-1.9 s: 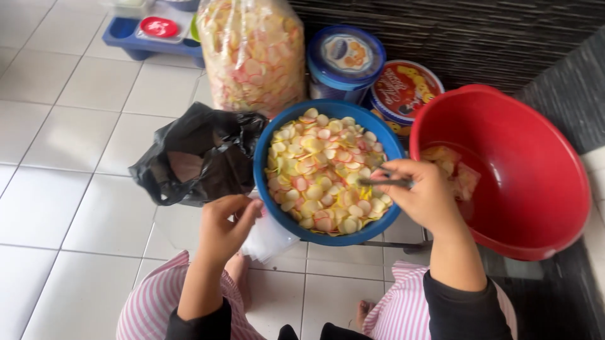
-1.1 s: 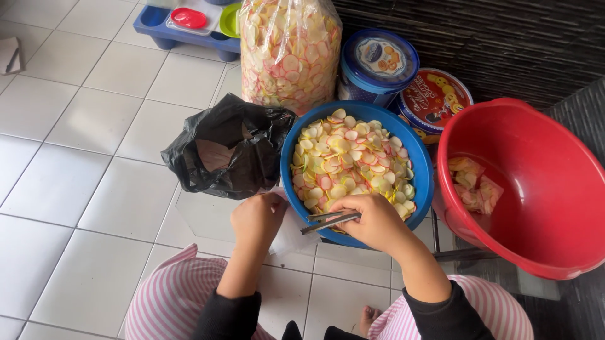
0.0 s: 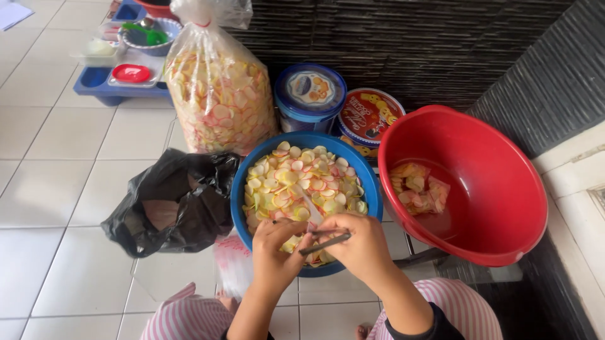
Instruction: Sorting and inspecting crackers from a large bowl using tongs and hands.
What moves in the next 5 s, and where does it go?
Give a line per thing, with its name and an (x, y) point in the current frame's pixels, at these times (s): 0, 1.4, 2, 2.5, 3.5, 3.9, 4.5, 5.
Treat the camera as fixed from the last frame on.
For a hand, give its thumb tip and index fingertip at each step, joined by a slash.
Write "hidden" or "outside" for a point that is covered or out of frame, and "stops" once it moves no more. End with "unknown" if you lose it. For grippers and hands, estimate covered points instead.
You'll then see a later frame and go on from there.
metal tongs: (326, 242) (339, 269) (354, 192) (334, 197) (331, 214) (350, 187) (343, 191) (326, 207)
small clear plastic bag: (310, 213) (323, 239) (290, 227) (267, 213) (287, 219) (271, 210) (273, 210) (285, 215)
left hand: (310, 236)/(310, 229) (329, 257)/(319, 224) (295, 237)/(294, 215) (279, 222)/(271, 197) (298, 230)/(288, 199) (283, 218)/(274, 189) (285, 218)/(274, 189) (297, 222)/(287, 195)
right hand: (315, 239)/(319, 237) (330, 238)/(319, 239) (359, 210)/(366, 202) (350, 197)/(352, 207) (352, 209)/(348, 211) (366, 190)/(369, 190) (353, 192)/(357, 192) (345, 205)/(345, 203)

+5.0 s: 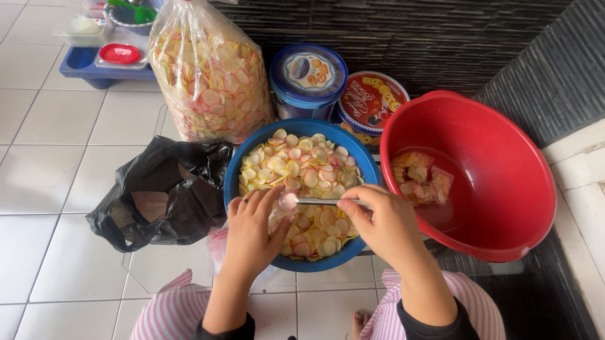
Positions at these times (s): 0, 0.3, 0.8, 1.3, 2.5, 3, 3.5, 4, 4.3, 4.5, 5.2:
metal tongs: (323, 201) (344, 182) (334, 188) (328, 200) (329, 203) (325, 214) (317, 209) (344, 199) (331, 209) (325, 215) (333, 205)
small clear plastic bag: (281, 210) (269, 206) (271, 207) (283, 210) (269, 205) (290, 219) (270, 207) (277, 210) (288, 213) (288, 214) (266, 202)
left hand: (293, 217)/(283, 189) (283, 212)/(271, 187) (284, 212)/(274, 185) (295, 218)/(286, 190) (278, 210)/(272, 184) (301, 227)/(295, 201) (274, 212)/(274, 188) (287, 218)/(281, 194) (299, 224)/(293, 198) (300, 225)/(294, 197) (262, 208)/(268, 182)
right hand: (343, 200)/(344, 197) (360, 186)/(363, 186) (344, 188)/(350, 189) (346, 197)/(344, 197) (341, 200)/(341, 201) (346, 209)/(342, 208) (330, 208)/(333, 209) (362, 196)/(358, 196) (349, 207)/(344, 205) (341, 213)/(337, 210) (345, 205)/(347, 206)

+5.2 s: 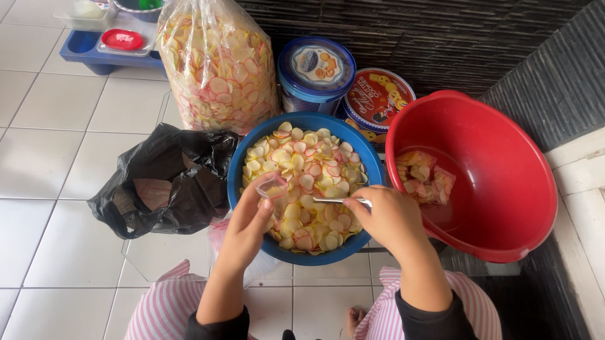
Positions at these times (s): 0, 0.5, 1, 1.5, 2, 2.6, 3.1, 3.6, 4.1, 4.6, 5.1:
metal tongs: (337, 200) (330, 202) (356, 185) (338, 207) (354, 188) (353, 184) (336, 197) (348, 186) (347, 178) (338, 192) (344, 178)
small clear plastic bag: (272, 194) (260, 195) (281, 204) (298, 227) (274, 204) (285, 208) (293, 215) (276, 203) (278, 204) (295, 213) (271, 204)
left hand: (268, 200)/(274, 174) (247, 194)/(260, 169) (270, 201)/(290, 182) (287, 220)/(309, 208) (255, 201)/(284, 185) (274, 201)/(297, 192) (279, 210)/(307, 197) (259, 205)/(286, 181) (260, 204)/(286, 184) (283, 210)/(305, 196) (250, 199)/(283, 179)
right hand: (350, 200)/(352, 201) (340, 200)/(343, 200) (374, 187)/(369, 183) (364, 203)/(357, 190) (363, 193)/(363, 182) (375, 182)/(369, 176) (356, 193)/(350, 188) (361, 196)/(361, 182) (358, 185)/(360, 176) (357, 191)/(354, 183) (358, 188)/(357, 176)

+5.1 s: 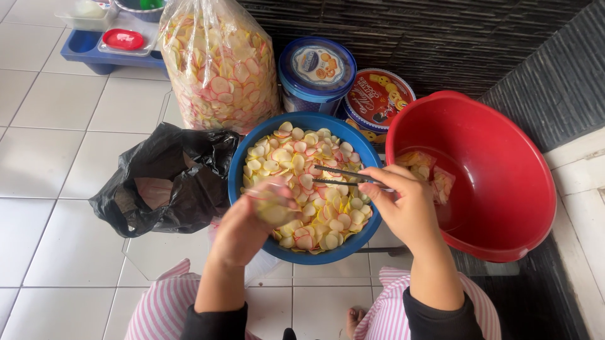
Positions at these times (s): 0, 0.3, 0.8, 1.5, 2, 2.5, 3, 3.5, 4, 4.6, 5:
metal tongs: (344, 177) (320, 205) (353, 177) (326, 212) (325, 195) (337, 185) (331, 202) (319, 221) (311, 191) (314, 180) (347, 175)
small clear plastic bag: (271, 202) (258, 199) (279, 205) (296, 221) (254, 192) (267, 196) (292, 219) (302, 230) (254, 194) (258, 196) (270, 202)
left hand: (251, 197)/(283, 178) (236, 198)/(263, 172) (266, 199)/(288, 184) (292, 217)/(314, 203) (235, 190)/(257, 166) (245, 193)/(267, 173) (277, 214)/(300, 201) (291, 221)/(315, 213) (233, 189)/(258, 170) (238, 191)/(263, 173) (254, 192)/(278, 179)
right hand: (358, 187)/(357, 175) (331, 209)/(330, 197) (369, 183)/(366, 175) (347, 208)/(341, 196) (332, 203)/(330, 188) (353, 188)/(351, 181) (352, 193)/(346, 190) (332, 215)/(326, 205) (321, 200)/(318, 185) (328, 187)/(328, 179) (355, 181)/(359, 173)

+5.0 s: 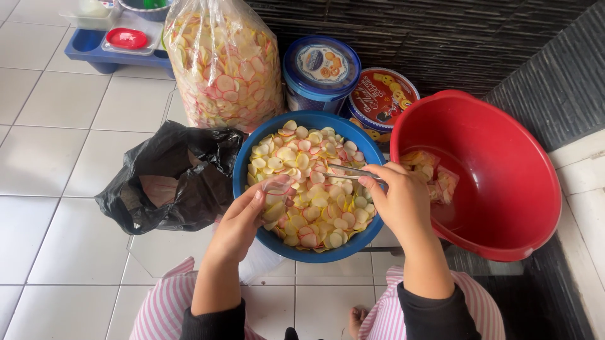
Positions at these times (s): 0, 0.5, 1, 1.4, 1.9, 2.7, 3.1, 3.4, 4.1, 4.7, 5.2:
metal tongs: (352, 173) (344, 192) (352, 187) (327, 215) (351, 188) (341, 194) (334, 209) (345, 200) (349, 195) (339, 202) (333, 205)
small clear plastic bag: (275, 199) (275, 200) (297, 212) (303, 222) (279, 202) (283, 202) (284, 203) (285, 204) (287, 205) (300, 218) (302, 217)
left hand: (260, 189)/(284, 177) (262, 190)/(286, 178) (287, 205)/(305, 194) (298, 213)/(320, 204) (262, 192)/(289, 178) (267, 191)/(293, 181) (269, 191)/(295, 181) (270, 193)/(295, 182) (276, 195)/(298, 183) (293, 209)/(316, 199) (296, 211)/(319, 199)
right hand: (360, 179)/(364, 171) (359, 193)/(359, 184) (372, 187)/(367, 181) (346, 207)/(340, 199) (362, 190)/(362, 179) (356, 193)/(353, 187) (346, 209)/(342, 197) (362, 197)/(358, 190) (366, 190)/(361, 184) (359, 197)/(354, 191) (355, 205)/(350, 195)

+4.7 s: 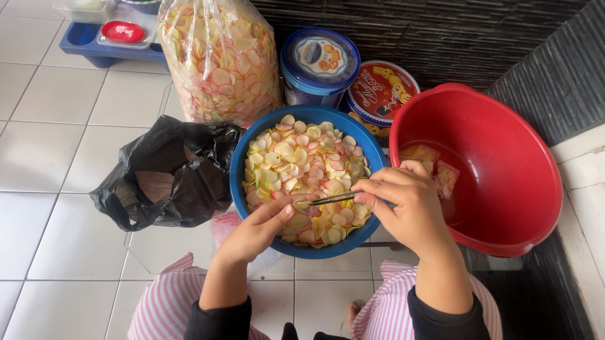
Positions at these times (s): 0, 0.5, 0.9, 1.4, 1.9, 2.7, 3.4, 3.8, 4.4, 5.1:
metal tongs: (337, 198) (330, 202) (324, 203) (344, 186) (342, 177) (326, 205) (342, 175) (348, 172) (321, 201) (353, 187)
small clear plastic bag: (298, 214) (299, 214) (300, 215) (282, 201) (284, 205) (299, 216) (288, 202) (289, 202) (295, 213) (296, 214)
left hand: (290, 206)/(313, 195) (293, 207)/(317, 195) (297, 210)/(321, 203) (268, 192)/(290, 178) (270, 195)/(292, 182) (293, 211)/(315, 203) (278, 195)/(296, 182) (278, 195)/(297, 184) (292, 205)/(311, 195) (310, 235)/(314, 199)
right hand: (357, 193)/(353, 187) (352, 201)/(348, 191) (342, 200)/(338, 193) (356, 187)/(356, 173) (359, 176)/(357, 170) (346, 202)/(343, 191) (352, 178)/(356, 175) (361, 174)/(363, 170) (337, 200)/(337, 193) (364, 193)/(363, 180)

